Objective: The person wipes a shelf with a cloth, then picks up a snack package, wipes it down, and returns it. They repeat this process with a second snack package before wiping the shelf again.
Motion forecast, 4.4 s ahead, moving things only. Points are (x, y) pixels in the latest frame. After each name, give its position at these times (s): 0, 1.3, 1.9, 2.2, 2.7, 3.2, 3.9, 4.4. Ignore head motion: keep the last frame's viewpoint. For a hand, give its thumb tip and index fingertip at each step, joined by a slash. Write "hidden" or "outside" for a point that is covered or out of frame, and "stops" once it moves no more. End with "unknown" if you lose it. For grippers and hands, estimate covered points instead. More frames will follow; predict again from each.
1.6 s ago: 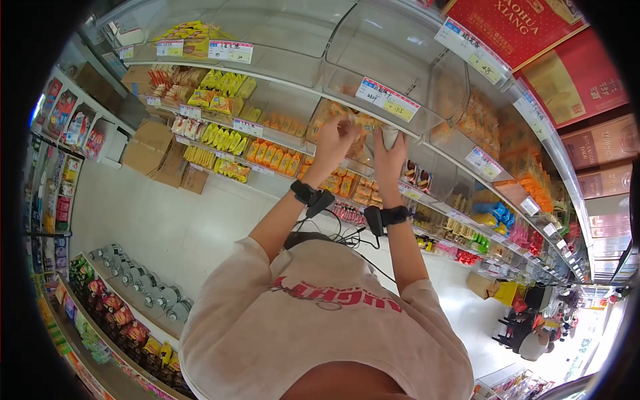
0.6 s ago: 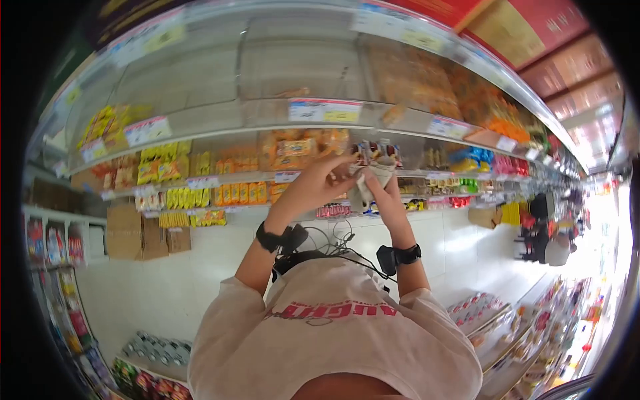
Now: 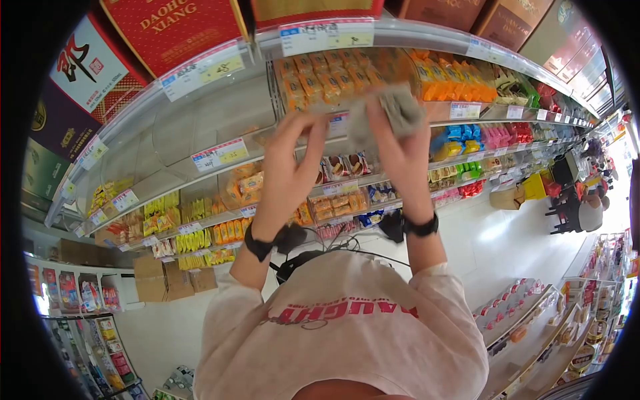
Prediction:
gray cleaning cloth: (388, 115) (364, 71) (370, 74) (376, 74) (381, 68) (425, 100) (351, 164) (330, 175)
orange snack package: hidden hidden hidden hidden (350, 85) (362, 132) (326, 178) (301, 173)
left hand: (320, 129)/(325, 120) (356, 92)/(350, 90) (364, 98)/(358, 91) (366, 99)/(358, 94) (363, 89)/(359, 78) (350, 125)/(352, 113) (317, 170)/(314, 155) (300, 164)/(297, 152)
right hand: (369, 110)/(371, 98) (362, 83)/(373, 74) (362, 80)/(374, 71) (365, 78)/(377, 69) (365, 72)/(390, 61) (446, 93)/(433, 71) (337, 163)/(334, 154) (310, 189)/(318, 170)

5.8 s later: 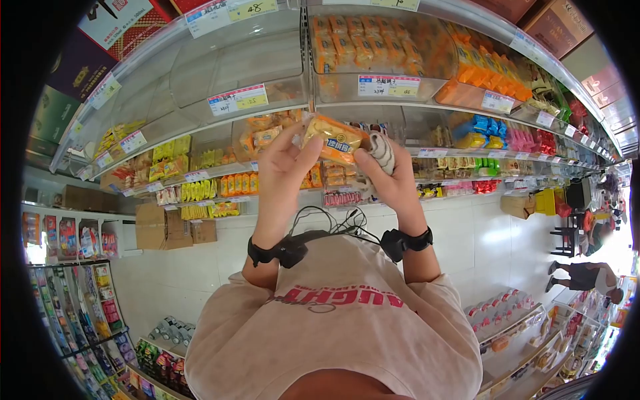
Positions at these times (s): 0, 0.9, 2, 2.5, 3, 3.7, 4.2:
gray cleaning cloth: (380, 153) (390, 155) (377, 135) (367, 143) (367, 151) (375, 131) (370, 119)
orange snack package: (335, 139) (336, 155) (352, 123) (329, 125) (329, 123) (345, 122) (355, 114)
left hand: (311, 136)/(315, 116) (312, 135)/(317, 118) (340, 141)/(332, 117) (308, 120)/(319, 114) (313, 124)/(313, 112) (350, 140)/(334, 108) (345, 138)/(345, 109)
right hand: (354, 155)/(355, 148) (367, 160)/(365, 153) (351, 136)/(357, 122) (338, 155)/(345, 130) (343, 155)/(343, 152) (362, 130)/(353, 113) (364, 121)/(362, 93)

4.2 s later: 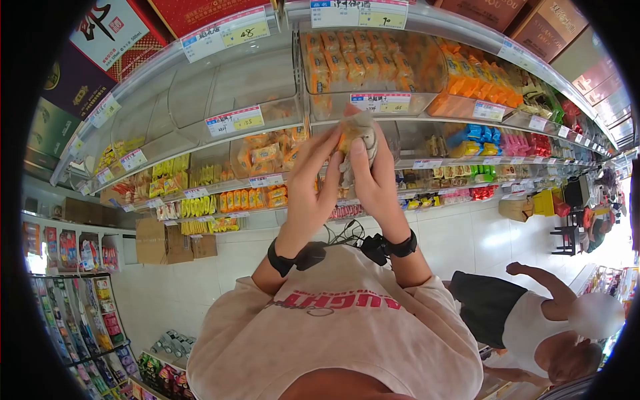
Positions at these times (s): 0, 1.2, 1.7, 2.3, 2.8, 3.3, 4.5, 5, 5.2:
gray cleaning cloth: (362, 138) (358, 155) (381, 164) (372, 169) (361, 179) (380, 164) (375, 167) (370, 167) (370, 171)
orange snack package: (347, 134) (338, 148) (353, 154) (342, 153) (334, 161) (340, 166) (356, 163) (355, 164) (348, 174)
left hand: (338, 157)/(337, 130) (323, 145)/(324, 133) (328, 141)/(338, 136) (327, 135)/(330, 137) (318, 138)/(325, 142) (324, 155)/(330, 148) (345, 162)/(351, 153) (345, 162)/(352, 156) (332, 164)/(338, 158)
right hand: (356, 141)/(354, 113) (331, 165)/(346, 130) (351, 182)/(371, 132) (351, 177)/(358, 147) (337, 188)/(346, 151) (367, 164)/(368, 151) (364, 165)/(375, 134) (353, 176)/(363, 152) (350, 182)/(352, 165)

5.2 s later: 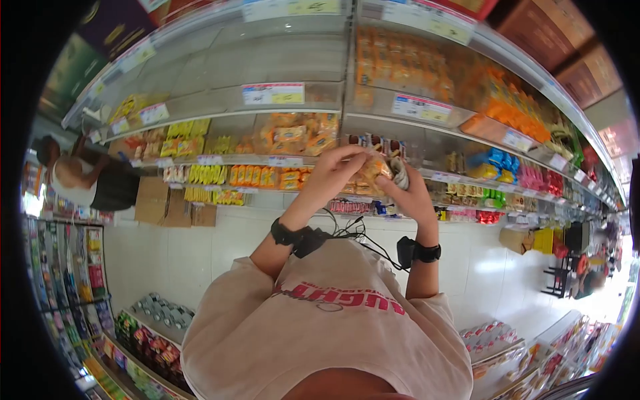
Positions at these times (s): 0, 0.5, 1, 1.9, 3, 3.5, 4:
gray cleaning cloth: (398, 173) (353, 159) (311, 149) (309, 143) (398, 176) (448, 62) (425, 70)
orange snack package: (376, 171) (328, 161) (289, 152) (300, 137) hidden hidden hidden
left hand: (364, 158)/(370, 154) (307, 154)/(313, 154) (271, 148)/(278, 147) (298, 140)/(297, 119) (331, 146)/(333, 133) (413, 69)/(414, 63) (415, 76)/(411, 76)
right hand: (378, 179)/(381, 163) (332, 166)/(341, 156) (293, 157)/(302, 146) (303, 148)/(307, 130) (397, 175)/(395, 156) (438, 67)/(449, 52) (420, 84)/(427, 70)

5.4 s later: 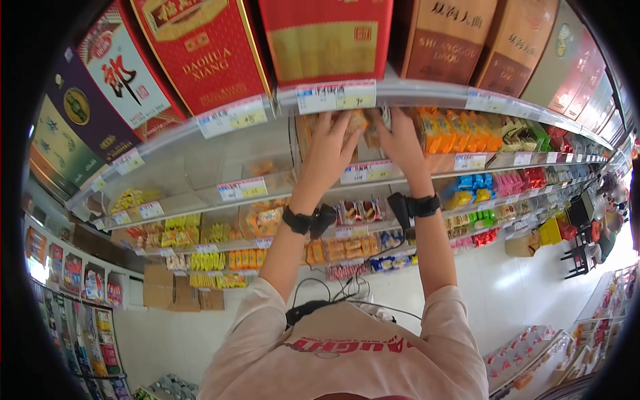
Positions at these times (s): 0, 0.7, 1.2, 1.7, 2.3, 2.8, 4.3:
gray cleaning cloth: (385, 117) (387, 207) (378, 214) (376, 227) (346, 214) (345, 217) (373, 211)
orange snack package: (356, 123) (330, 199) (324, 211) (328, 215) (326, 213) (321, 200) (342, 218)
left hand: (362, 131)/(353, 105) (304, 192)/(307, 181) (305, 211)/(300, 208) (307, 207)/(303, 201) (335, 217)/(327, 199) (321, 203)/(308, 181) (346, 225)/(346, 205)
right hand: (375, 111)/(379, 101) (365, 208)/(372, 197) (362, 210)/(365, 207) (359, 227)/(364, 217) (347, 222)/(349, 180) (326, 231)/(336, 208) (362, 204)/(366, 193)

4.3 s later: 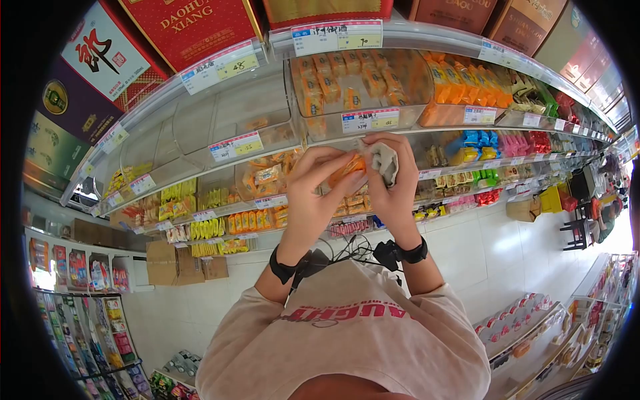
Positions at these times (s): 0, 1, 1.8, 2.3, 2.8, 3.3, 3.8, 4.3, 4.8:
gray cleaning cloth: (382, 162) (389, 152) (371, 166) (364, 157) (363, 171) (377, 179) (385, 187) (378, 163) (399, 158)
orange snack package: (347, 170) (346, 165) (340, 166) (340, 154) (330, 160) (324, 161) (336, 176) (344, 157) (347, 159)
left hand: (352, 177)/(351, 156) (344, 173)/(344, 152) (347, 179)/(334, 139) (329, 165)/(324, 139) (300, 156)/(306, 142) (286, 155)/(301, 145) (302, 158)/(318, 147) (328, 158)/(324, 139) (324, 156)/(323, 139)
right hand: (370, 153)/(373, 142) (371, 143)/(370, 130) (377, 145)/(345, 142) (350, 167)/(349, 128) (333, 185)/(343, 174) (357, 180)/(361, 181) (361, 185)/(364, 184) (377, 158)/(359, 147) (392, 145)/(382, 151)

